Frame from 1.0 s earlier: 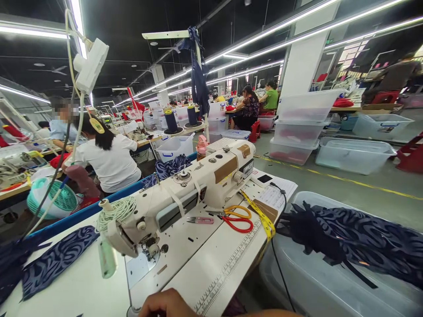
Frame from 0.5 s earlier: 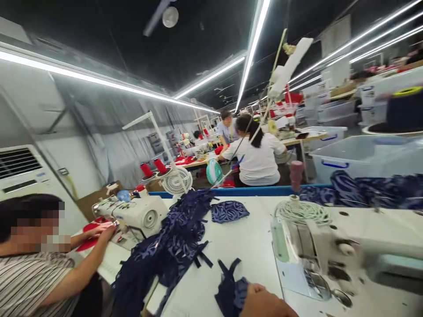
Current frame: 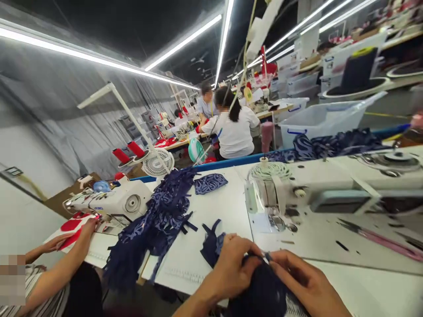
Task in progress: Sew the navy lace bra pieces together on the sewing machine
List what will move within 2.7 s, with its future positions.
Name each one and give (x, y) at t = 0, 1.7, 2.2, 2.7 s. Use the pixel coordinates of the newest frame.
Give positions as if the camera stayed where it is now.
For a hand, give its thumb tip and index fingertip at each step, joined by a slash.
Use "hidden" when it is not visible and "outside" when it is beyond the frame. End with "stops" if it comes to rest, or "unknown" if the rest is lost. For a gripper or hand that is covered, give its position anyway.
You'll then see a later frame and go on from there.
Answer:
navy lace bra piece: (254, 284) (262, 290) (277, 292) (258, 287)
left hand: (257, 262)/(263, 261) (263, 267)/(264, 269) (266, 267)/(274, 275) (255, 261)/(259, 259)
right hand: (271, 270)/(270, 272) (279, 278)/(270, 274) (285, 278)/(278, 278) (283, 277)/(277, 280)

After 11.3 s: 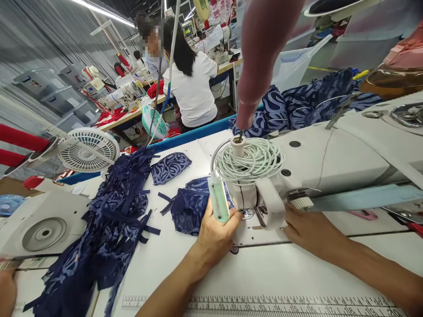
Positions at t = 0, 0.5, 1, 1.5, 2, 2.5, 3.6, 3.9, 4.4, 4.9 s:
navy lace bra piece: (195, 207) (192, 205) (191, 204) (187, 204) (219, 274) outside outside outside outside outside
left hand: (229, 221)/(244, 217) (226, 219)/(238, 217) (230, 218)/(241, 216) (219, 213)/(224, 213) (209, 272)/(219, 274) outside/(258, 296) (194, 299)/(202, 307) outside outside outside
right hand: (281, 214)/(277, 218) (281, 218)/(269, 218) (282, 211)/(262, 206) (282, 216)/(268, 218) (212, 291)/(204, 245) outside/(263, 269) outside outside outside outside

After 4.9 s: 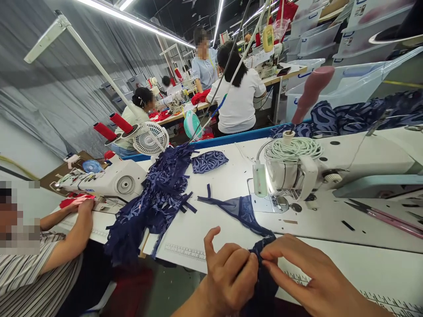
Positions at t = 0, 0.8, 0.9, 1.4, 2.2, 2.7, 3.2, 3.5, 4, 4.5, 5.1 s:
navy lace bra piece: (263, 264) (264, 267) (264, 268) (237, 263) (219, 270) (169, 252) (250, 242) (251, 238) (235, 223) (239, 222) (241, 220)
left hand: (248, 258)/(258, 261) (254, 254)/(259, 254) (256, 255)/(263, 252) (231, 239)/(227, 241) (203, 237)/(204, 240) (172, 211)/(178, 214) (269, 211)/(271, 209) (266, 208)/(262, 198) (273, 225)/(277, 219) (268, 216)/(275, 216) (269, 215)/(278, 210)
right hand: (270, 260)/(269, 265) (274, 257)/(273, 266) (275, 255)/(275, 267) (249, 252)/(246, 242) (224, 238)/(229, 243) (173, 237)/(184, 242) (284, 229)/(286, 229) (287, 226)/(276, 215) (289, 226)/(281, 214) (287, 222)/(280, 208) (301, 225)/(280, 211)

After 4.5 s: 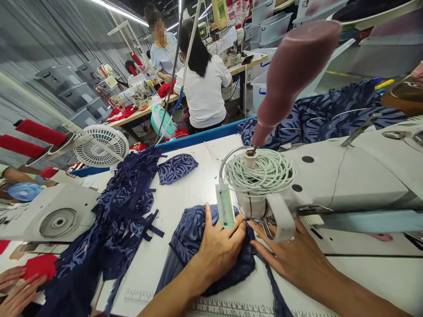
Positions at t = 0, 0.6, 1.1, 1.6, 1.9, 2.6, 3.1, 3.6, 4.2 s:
navy lace bra piece: (208, 247) (210, 245) (206, 234) (201, 228) (203, 224) (205, 225) (207, 224) (207, 222) (206, 217)
left hand: (238, 234)/(246, 232) (239, 234)/(248, 224) (237, 233)/(246, 225) (222, 223)/(230, 222) (235, 234)/(243, 229) (239, 238)/(252, 231) (237, 235)/(248, 233) (245, 241)/(255, 234) (231, 240)/(246, 236)
right hand: (258, 238)/(250, 220) (271, 241)/(250, 226) (275, 239)/(252, 224) (275, 268)/(252, 254) (292, 254)/(258, 252) (294, 257)/(260, 248) (286, 267)/(255, 253) (289, 272)/(258, 254) (285, 270)/(256, 255)

